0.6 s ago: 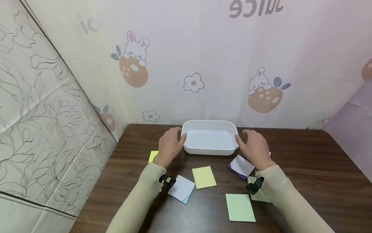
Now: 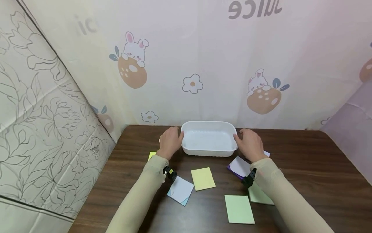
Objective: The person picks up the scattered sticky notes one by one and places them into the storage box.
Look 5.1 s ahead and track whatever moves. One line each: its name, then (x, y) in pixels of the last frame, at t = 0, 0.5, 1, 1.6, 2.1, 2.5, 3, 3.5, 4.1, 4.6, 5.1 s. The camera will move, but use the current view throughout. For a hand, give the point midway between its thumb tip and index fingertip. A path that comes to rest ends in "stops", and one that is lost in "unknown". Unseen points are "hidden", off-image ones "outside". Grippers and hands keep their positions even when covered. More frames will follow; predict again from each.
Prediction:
white plastic storage box: (209, 138) (209, 138) (209, 138) (210, 140) (210, 142) (210, 145) stops
left hand: (186, 131) (187, 135) (186, 136) (186, 139) (186, 141) (185, 143) (185, 144) (185, 145) (185, 145) (186, 142) (195, 137)
right hand: (244, 134) (243, 137) (243, 140) (244, 142) (245, 145) (245, 147) (245, 149) (246, 151) (246, 151) (245, 146) (245, 141)

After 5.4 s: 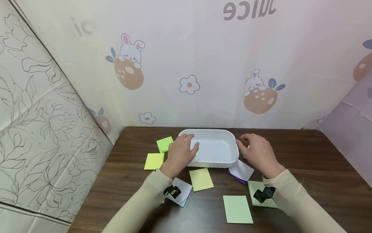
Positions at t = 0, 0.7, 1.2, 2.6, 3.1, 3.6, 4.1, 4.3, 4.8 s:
left hand: (201, 140) (220, 146) (228, 152) (241, 159) (246, 160) (248, 161) (250, 162) stops
right hand: (246, 141) (257, 143) (261, 146) (266, 154) (265, 153) stops

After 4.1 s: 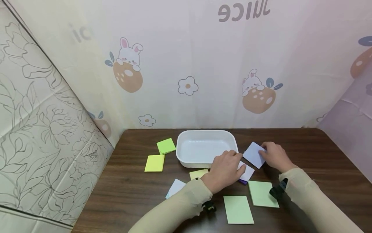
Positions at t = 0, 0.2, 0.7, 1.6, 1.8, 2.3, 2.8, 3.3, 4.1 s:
lavender sticky note pad: (255, 155) (255, 155) (255, 154) (256, 148) (256, 147) (252, 144) (246, 141) (236, 143) (224, 145)
left hand: (249, 162) (249, 162) (250, 160) (250, 155) (249, 153) (246, 149) (241, 146) (233, 145) (223, 144)
right hand: (267, 151) (267, 151) (266, 150) (267, 145) (266, 143) (263, 141) (257, 138) (247, 139) (234, 141)

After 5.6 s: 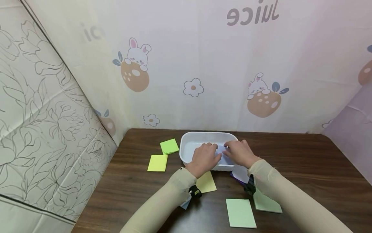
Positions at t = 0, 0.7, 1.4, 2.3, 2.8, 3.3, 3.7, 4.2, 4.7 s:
left hand: (225, 152) (224, 151) (224, 149) (214, 145) (207, 143) (199, 140) (192, 139) (185, 139) (180, 140)
right hand: (230, 150) (228, 149) (226, 148) (222, 149) (217, 150) (212, 151) (210, 152) (206, 153) (201, 155)

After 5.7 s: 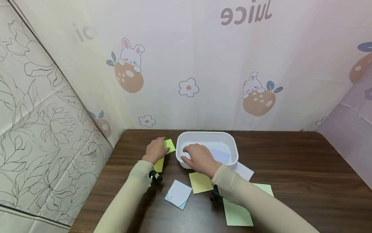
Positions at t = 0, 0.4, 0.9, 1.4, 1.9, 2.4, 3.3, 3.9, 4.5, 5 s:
bright green sticky note pad: (166, 146) (166, 146) (167, 146) (167, 144) (168, 144) (169, 141) (171, 135) (176, 134) (180, 134) (184, 135)
left hand: (172, 144) (173, 147) (173, 146) (172, 145) (170, 138) (172, 136) (173, 130) (178, 129) (182, 129) (186, 129)
right hand: (188, 156) (186, 155) (185, 155) (185, 154) (184, 153) (184, 152) (185, 150) (188, 151) (191, 151) (196, 150)

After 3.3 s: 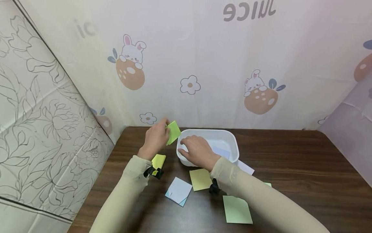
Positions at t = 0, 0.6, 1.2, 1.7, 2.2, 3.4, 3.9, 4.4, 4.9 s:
bright green sticky note pad: (172, 133) (177, 131) (180, 132) (185, 132) (188, 134) (196, 141) (199, 145) (200, 150) (199, 152)
left hand: (174, 127) (179, 127) (183, 127) (187, 127) (190, 129) (199, 136) (201, 140) (203, 144) (204, 146)
right hand: (185, 148) (189, 149) (192, 149) (197, 148) (202, 147) (215, 147) (216, 152) stops

